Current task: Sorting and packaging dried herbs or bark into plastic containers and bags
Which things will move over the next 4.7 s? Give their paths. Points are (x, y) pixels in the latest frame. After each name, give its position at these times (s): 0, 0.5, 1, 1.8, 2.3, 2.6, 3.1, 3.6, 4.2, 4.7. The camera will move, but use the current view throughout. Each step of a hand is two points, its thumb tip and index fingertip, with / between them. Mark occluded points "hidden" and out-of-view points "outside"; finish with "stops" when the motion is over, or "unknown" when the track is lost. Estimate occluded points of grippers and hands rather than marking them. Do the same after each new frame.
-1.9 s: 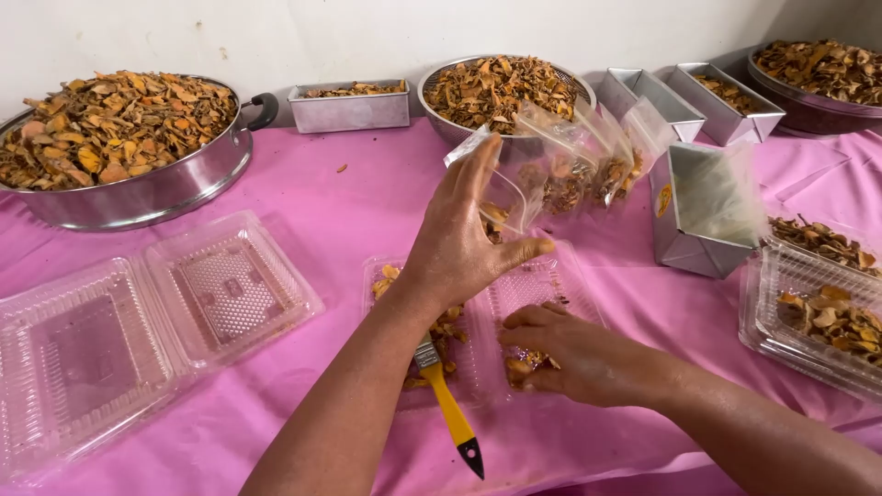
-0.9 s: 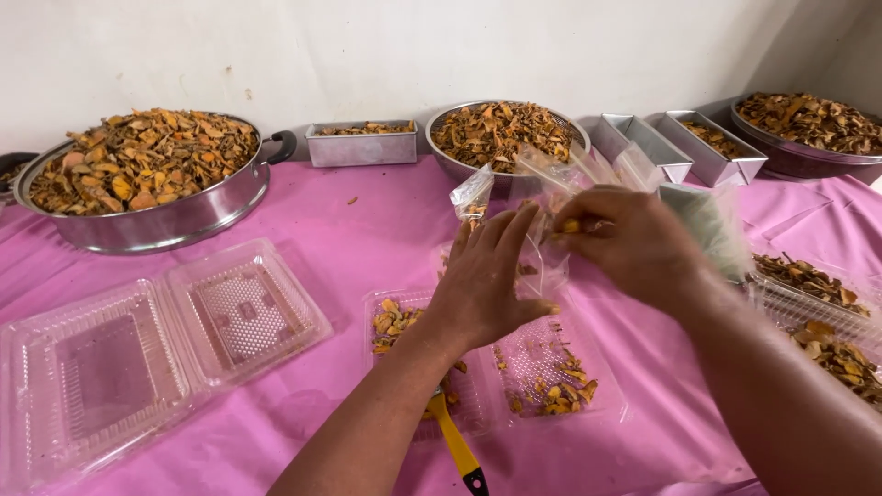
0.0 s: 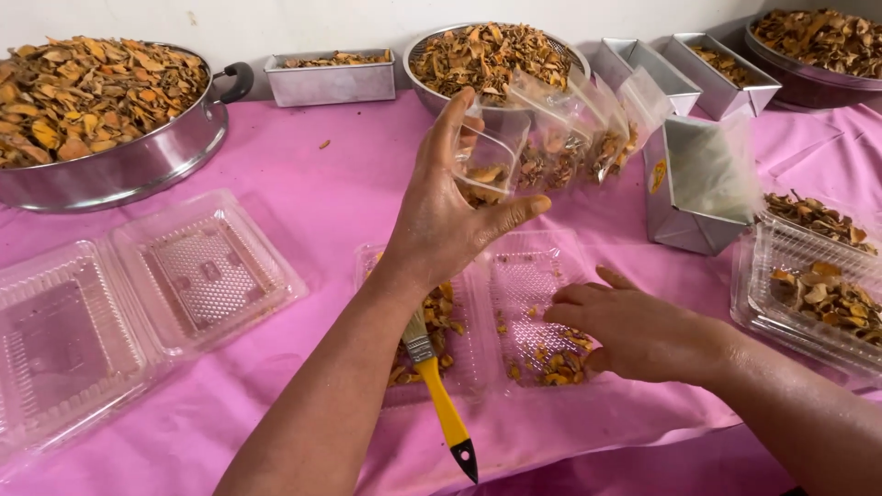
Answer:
clear zip bag of dried bark: (485, 171) (495, 180) (502, 178) (508, 187) (494, 177) (495, 178) (510, 182) (489, 177) (499, 172) (501, 181)
left hand: (540, 201)/(465, 91) (548, 221)/(479, 95) (554, 222)/(487, 89) (557, 236)/(506, 107) (545, 214)/(474, 91) (545, 218)/(475, 91) (548, 235)/(500, 111) (547, 206)/(474, 94) (558, 224)/(496, 90) (548, 226)/(475, 83)
right hand: (592, 371)/(537, 319) (554, 361)/(533, 363) (546, 347)/(541, 354) (540, 152)/(520, 134) (585, 348)/(551, 339) (564, 336)/(568, 356) (583, 157)/(585, 134) (517, 215)/(491, 153) (505, 220)/(500, 222) (539, 197)/(518, 158)

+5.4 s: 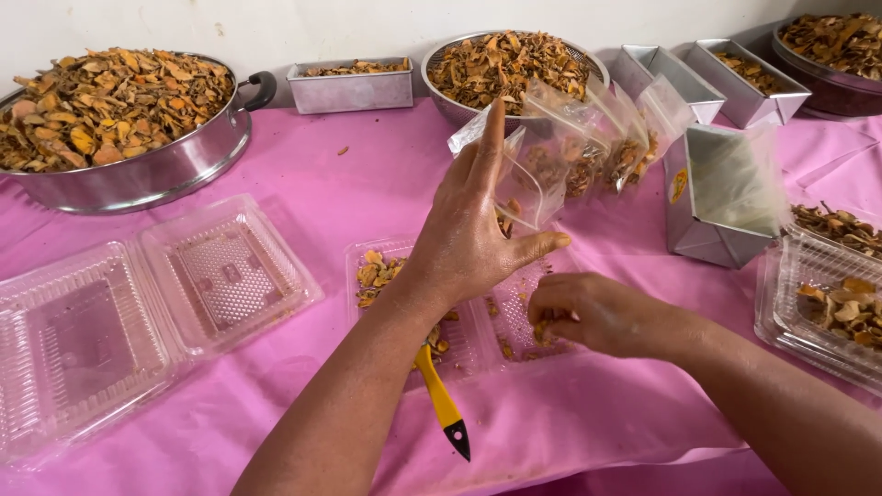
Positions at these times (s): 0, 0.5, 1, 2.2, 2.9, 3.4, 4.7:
clear zip bag of dried bark: (529, 190) (526, 192) (531, 193) (518, 190) (524, 195) (506, 184) (516, 195)
left hand: (568, 243)/(493, 105) (568, 243)/(489, 101) (567, 251)/(496, 107) (564, 236)/(477, 87) (572, 241)/(488, 95) (560, 223)/(464, 80) (567, 241)/(483, 88)
right hand: (543, 334)/(545, 333) (514, 329)/(518, 328) (610, 137)/(620, 120) (538, 345)/(540, 352) (541, 145)/(521, 135) (526, 318)/(504, 296) (523, 363)/(522, 371)

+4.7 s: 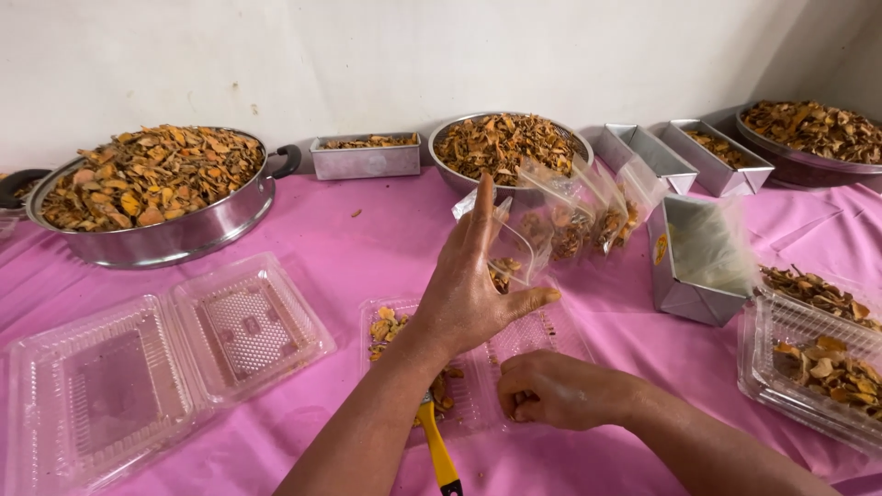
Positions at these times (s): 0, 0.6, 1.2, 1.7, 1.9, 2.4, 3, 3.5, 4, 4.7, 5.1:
clear zip bag of dried bark: (513, 259) (528, 263) (532, 256) (536, 285) (543, 286) (522, 283) (564, 291) (550, 301) (554, 291) (534, 278) (530, 269)
left hand: (557, 299)/(484, 174) (564, 314)/(496, 186) (568, 299)/(479, 179) (514, 247)/(512, 233) (519, 250)/(513, 246) (512, 233)/(516, 223) (525, 250)/(523, 252) (536, 265)/(531, 259) (536, 263)/(532, 259) (518, 246)/(521, 246) (492, 225)/(494, 223)
right hand: (524, 414)/(522, 422) (564, 236)/(532, 227) (552, 309)/(516, 222) (561, 234)/(547, 219) (567, 238)/(556, 233) (552, 251)/(514, 215) (587, 232)/(537, 223) (555, 259)/(550, 247) (550, 258)/(546, 251) (559, 251)/(543, 238) (544, 256)/(523, 230)

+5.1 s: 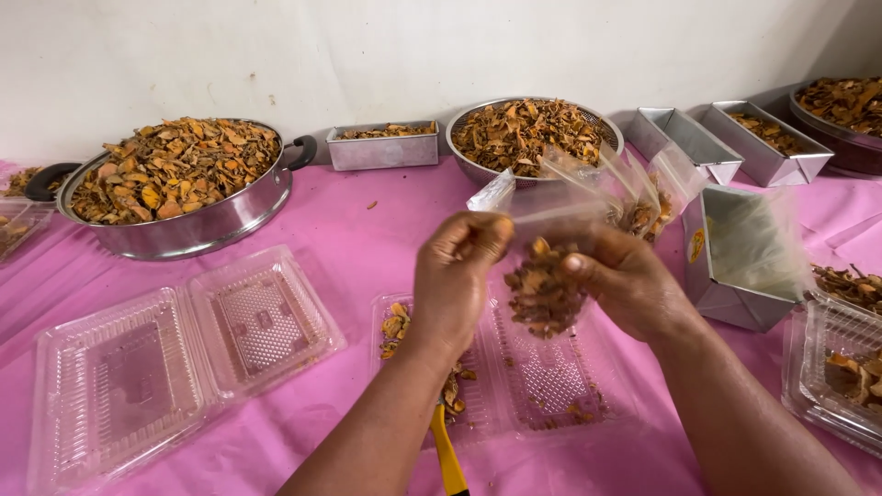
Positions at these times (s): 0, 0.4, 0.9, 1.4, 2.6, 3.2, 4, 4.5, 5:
clear zip bag of dried bark: (547, 271) (536, 277) (531, 285) (595, 218) (577, 204) (532, 210) stops
yellow-handled paintbrush: (442, 438) (442, 438) (442, 438) (442, 438) (442, 438) (442, 438) (442, 438) (549, 390) (460, 346)
clear plastic clamshell container with bark pieces: (496, 364) (496, 364) (496, 364) (496, 364) (496, 364) (496, 364) (525, 385) (518, 380) (525, 375)
left hand: (506, 223)/(508, 221) (511, 225)/(512, 218) (515, 233)/(517, 232) (538, 268)/(524, 250) (481, 240)/(485, 222) (470, 275)/(477, 259) (395, 357)/(428, 318) (391, 346)/(429, 297) (416, 349)/(414, 316)
right hand: (563, 256)/(541, 227) (578, 225)/(534, 220) (579, 237)/(550, 205) (682, 201)/(663, 206) (608, 185)/(605, 207) (572, 258)/(582, 228) outside (566, 426)/(545, 373) (473, 357)/(462, 349)

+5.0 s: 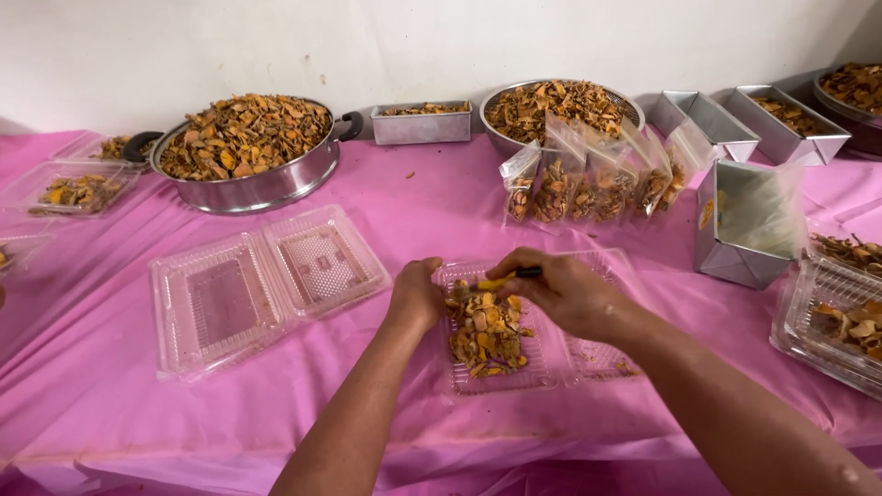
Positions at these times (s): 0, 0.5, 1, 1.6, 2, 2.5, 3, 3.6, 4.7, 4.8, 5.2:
yellow-handled paintbrush: (493, 282) (513, 257) (508, 263) (528, 267) (519, 299) (525, 283) (595, 250) (621, 253) (639, 270) (638, 277) (571, 295)
clear plastic clamshell container with bark pieces: (546, 320) (563, 330) (569, 311) (562, 313) (554, 307) (555, 308) stops
narrow orange bark piece: hidden hidden hidden hidden hidden hidden hidden (517, 276) (500, 256) (499, 261) (495, 281)
left hand: (451, 295)/(450, 268) (452, 290)/(450, 267) (455, 283)/(454, 263) (451, 284)/(448, 264) (451, 281)/(446, 260) (450, 283)/(446, 263) (526, 311)/(539, 295) (514, 282)/(518, 277) (491, 259)/(497, 257) (494, 268)/(498, 281) (508, 331)/(513, 327)
right hand: (505, 285)/(495, 282) (514, 258)/(509, 253) (510, 268)/(506, 263) (533, 269)/(526, 265) (522, 297)/(518, 306) (526, 275)/(523, 284) (616, 246)/(597, 241) (660, 248)/(646, 238) (696, 256)/(685, 258) (688, 267)/(676, 268) (586, 306)/(583, 294)

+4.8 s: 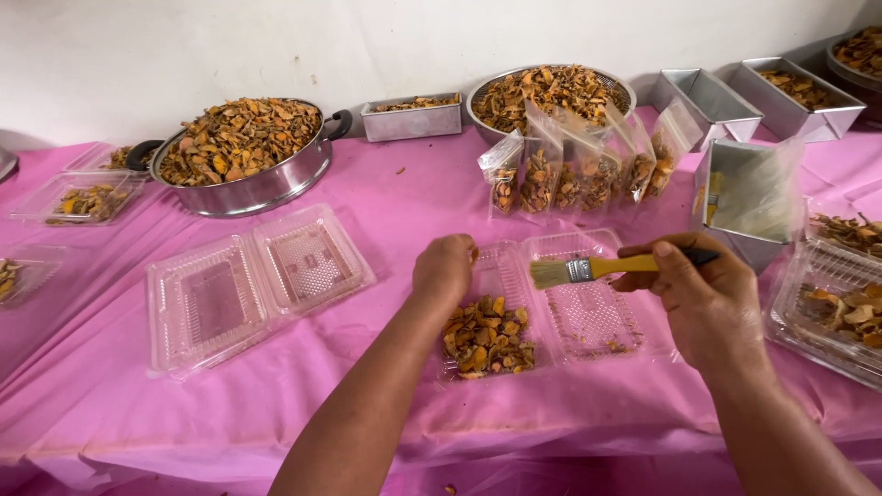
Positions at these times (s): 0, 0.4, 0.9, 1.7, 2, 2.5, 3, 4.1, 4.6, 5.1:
yellow-handled paintbrush: (615, 265) (549, 286) (545, 284) (582, 294) (598, 302) (572, 295) (564, 317) (555, 287) (624, 295) (650, 320)
narrow orange bark piece: (476, 252) (471, 273) (471, 273) (471, 273) (471, 273) (471, 273) (471, 273) hidden hidden hidden
flat orange bark piece: hidden hidden hidden hidden hidden (465, 337) (443, 309) (471, 260) (464, 265) (464, 265)
left hand: (474, 260)/(478, 273) (482, 323)/(491, 318) (503, 325)/(511, 316) (477, 358)/(469, 361) (463, 348)/(473, 342) (464, 332)/(472, 324) (453, 327)/(461, 305) (463, 258)/(459, 247) (461, 299)/(494, 285) (501, 327)/(513, 328)
right hand: (657, 253)/(645, 255) (557, 296)/(555, 284) (550, 298)/(549, 288) (601, 304)/(596, 298) (624, 309)/(617, 304) (606, 297)/(592, 286) (612, 317)/(592, 310) (592, 289)/(577, 280) (667, 297)/(660, 294) (706, 331)/(693, 323)

